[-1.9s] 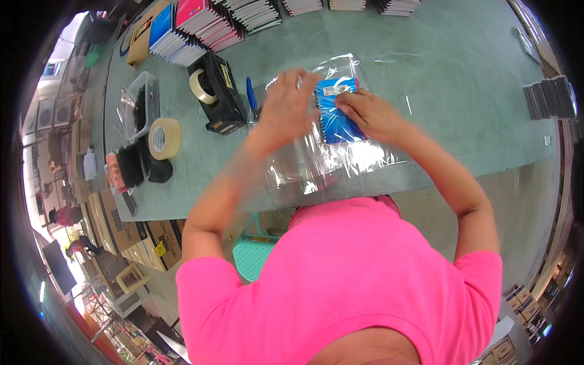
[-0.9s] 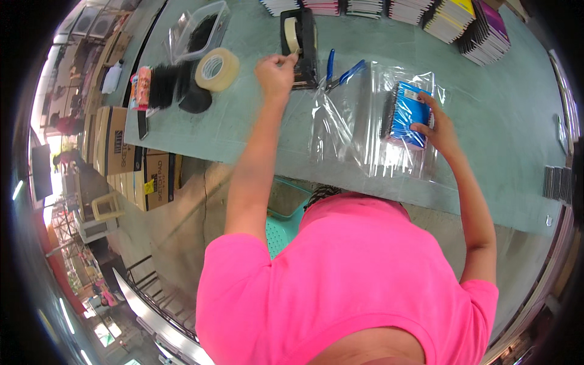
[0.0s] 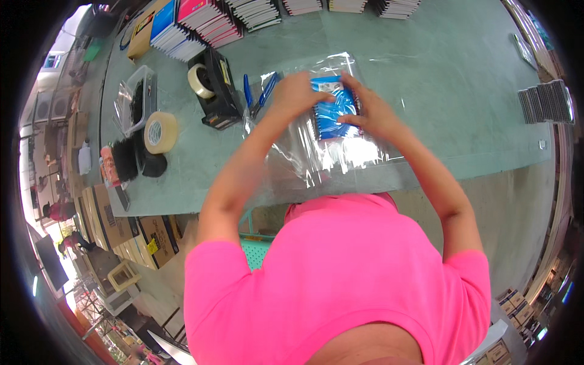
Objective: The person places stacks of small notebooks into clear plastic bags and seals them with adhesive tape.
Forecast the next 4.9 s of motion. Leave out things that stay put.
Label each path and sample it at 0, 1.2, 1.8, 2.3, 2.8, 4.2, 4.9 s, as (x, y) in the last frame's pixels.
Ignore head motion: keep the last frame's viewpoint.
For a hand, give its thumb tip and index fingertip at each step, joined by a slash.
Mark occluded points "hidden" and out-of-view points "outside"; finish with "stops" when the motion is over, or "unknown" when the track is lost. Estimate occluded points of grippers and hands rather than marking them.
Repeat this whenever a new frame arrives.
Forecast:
stack of small spiral notebooks: (336, 108) (333, 99) (333, 99) (327, 99) (330, 104) (325, 95) (333, 98)
clear plastic wrapping sheet: (336, 108) (333, 99) (335, 98) (330, 95) (332, 102) (326, 91) (333, 92)
left hand: (331, 103)/(306, 88) (339, 124)/(317, 77) (303, 117)/(314, 115) (330, 79)/(333, 69) (304, 89)/(321, 86) (328, 111)/(319, 58) (320, 104)/(326, 92)
right hand: (341, 117)/(349, 74) (330, 103)/(342, 81) (345, 114)/(334, 95) (343, 119)/(333, 110) (347, 115)/(337, 97) (335, 121)/(339, 104) (344, 99)/(338, 89)

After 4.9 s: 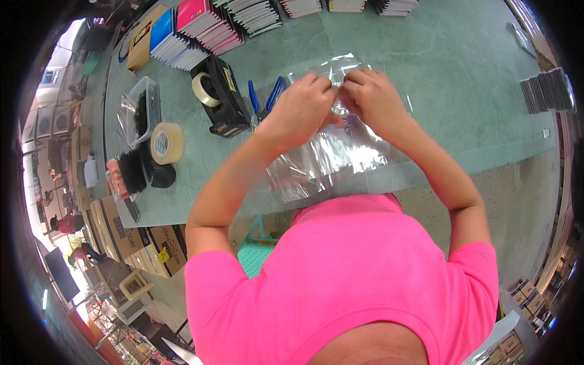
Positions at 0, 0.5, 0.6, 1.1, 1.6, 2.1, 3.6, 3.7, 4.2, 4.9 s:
stack of small spiral notebooks: (339, 102) (335, 102) (331, 103) (329, 107) (331, 102) (325, 98) (335, 98) (327, 102) stops
clear plastic wrapping sheet: (339, 97) (335, 101) (330, 101) (328, 105) (331, 102) (325, 98) (335, 94) (329, 98) (335, 98) (331, 95)
left hand: (326, 109)/(331, 97) (298, 112)/(293, 100) (212, 106)/(210, 109) (220, 139)/(222, 144) (337, 107)/(337, 119) (390, 151)/(385, 153) (313, 135)/(329, 122) (306, 102)/(318, 94) (313, 103)/(332, 84) (329, 109)/(314, 79)
right hand: (349, 103)/(343, 93) (352, 109)/(334, 95) (351, 105)/(334, 93) (351, 104)/(334, 91) (345, 113)/(331, 81) (326, 113)/(299, 71) (355, 122)/(338, 104) (353, 122)/(336, 104) (348, 122)/(336, 109) (333, 97)/(339, 77)

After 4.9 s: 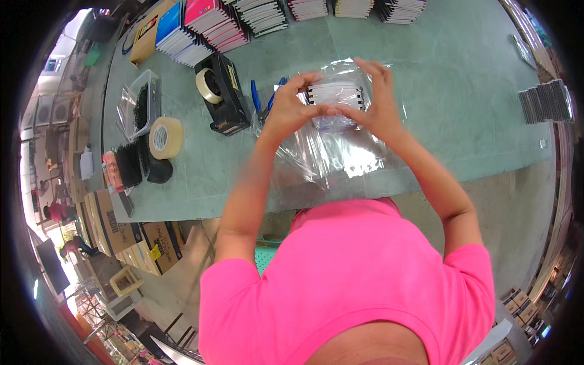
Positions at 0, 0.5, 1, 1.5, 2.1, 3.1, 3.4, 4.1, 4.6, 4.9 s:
stack of small spiral notebooks: (335, 100) (338, 111) (328, 113) (315, 124) (327, 122) (460, 128) (491, 123) (522, 104) stops
clear plastic wrapping sheet: (336, 97) (338, 109) (328, 113) (315, 124) (327, 122) (460, 128) (491, 123) (522, 104) stops
left hand: (333, 110)/(320, 80) (327, 118)/(326, 107) (306, 126)/(307, 115) (215, 98)/(216, 108) (320, 121)/(323, 131) (420, 139)/(428, 109) (439, 193)/(449, 181) (443, 183)/(444, 174) (302, 149)/(281, 131) (235, 88)/(218, 71)
right hand: (338, 99)/(345, 80) (349, 109)/(339, 99) (344, 114)/(325, 101) (350, 112)/(330, 101) (341, 117)/(326, 89) (444, 98)/(430, 94) (467, 134)/(483, 122) (460, 77)/(465, 63) (347, 117)/(338, 99) (311, 93)/(305, 77)

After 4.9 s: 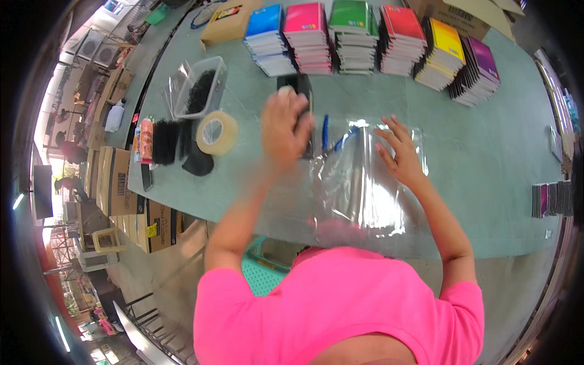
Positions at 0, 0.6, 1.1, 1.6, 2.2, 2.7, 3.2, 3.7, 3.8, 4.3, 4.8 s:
stack of small spiral notebooks: hidden (298, 92) (317, 97) (339, 111) (359, 102) (371, 125) (390, 124) (420, 131) (413, 124) (425, 128) (463, 162)
left hand: (310, 122)/(300, 98) (265, 56)/(260, 41) (301, 52)/(296, 34) (309, 41)/(319, 35) (340, 30)/(350, 24) (349, 37)/(359, 32) (383, 61)/(398, 62) (422, 96)/(422, 81) (403, 51)/(399, 39) (441, 71)/(437, 55) (469, 98)/(478, 102)
right hand: (375, 150)/(374, 133) (298, 73)/(294, 80) (316, 93)/(317, 93) (351, 101)/(341, 101) (367, 91)/(357, 93) (388, 107)/(372, 103) (402, 105)/(385, 107) (435, 113)/(415, 109) (427, 115)/(410, 110) (435, 126)/(422, 122) (483, 145)/(457, 135)

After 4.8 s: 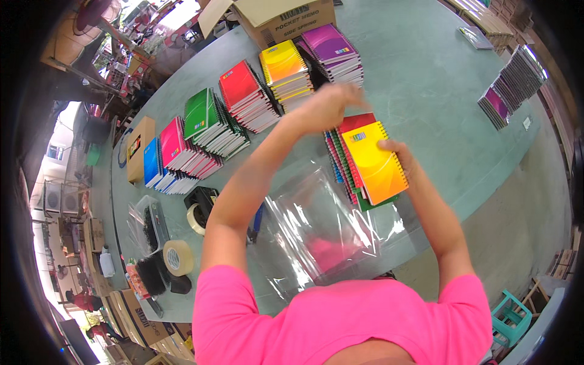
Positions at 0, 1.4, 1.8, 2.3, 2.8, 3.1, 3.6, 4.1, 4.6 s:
stack of small spiral notebooks: (372, 162) (308, 209) (322, 213) (323, 223) (307, 228) (298, 226) (284, 226) (254, 241) (323, 209)
clear plastic wrapping sheet: hidden (327, 242) (327, 242) (364, 213) (379, 197) (407, 179) (400, 55) hidden hidden
clear plastic wrapping sheet: hidden hidden hidden hidden hidden (334, 227) (334, 227) (329, 212) (351, 202)
left hand: (336, 99)/(350, 93) (325, 227)/(288, 199) (329, 225)/(302, 201) (326, 230)/(322, 213) (300, 229)/(304, 221) (281, 228)/(290, 218) (258, 232)/(283, 218) (228, 249)/(251, 230) (310, 210)/(324, 200)
right hand: (382, 130)/(352, 140) (313, 237)/(313, 181) (314, 235)/(322, 190) (375, 201)/(377, 180) (370, 207)/(370, 187) (389, 199)/(386, 179) (364, 130)/(359, 119) (326, 228)/(317, 212) (308, 235)/(301, 212)

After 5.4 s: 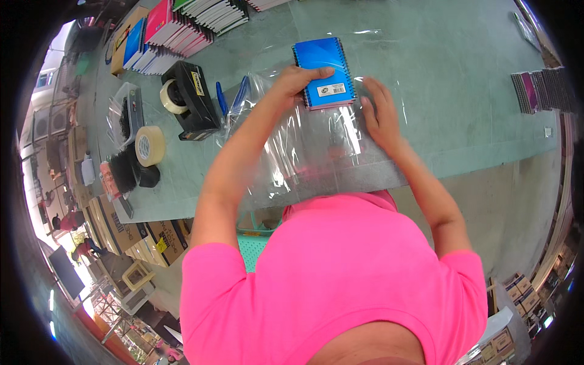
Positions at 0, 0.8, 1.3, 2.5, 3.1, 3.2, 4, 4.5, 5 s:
stack of small spiral notebooks: (324, 73) (322, 78) (322, 80) (324, 76) (321, 86) (330, 90) (325, 79) (320, 81) (318, 79)
clear plastic wrapping sheet: (351, 96) (350, 96) (334, 89) (329, 82) (326, 82) (331, 88) (324, 87) (317, 93) (321, 86)
left hand: (330, 73)/(324, 73) (307, 58)/(293, 72) (313, 67)/(289, 65) (320, 61)/(308, 50) (329, 68)/(334, 58) (328, 75)/(333, 64) (273, 61)/(263, 62) (285, 93)/(274, 98) (326, 91)/(316, 95)
right hand: (357, 108)/(354, 90) (361, 96)/(359, 72) (344, 82)/(344, 66) (323, 96)/(331, 96) (331, 108)/(333, 98) (328, 146)/(322, 136) (336, 100)/(314, 67) (333, 102)/(312, 70) (329, 99)/(311, 67)

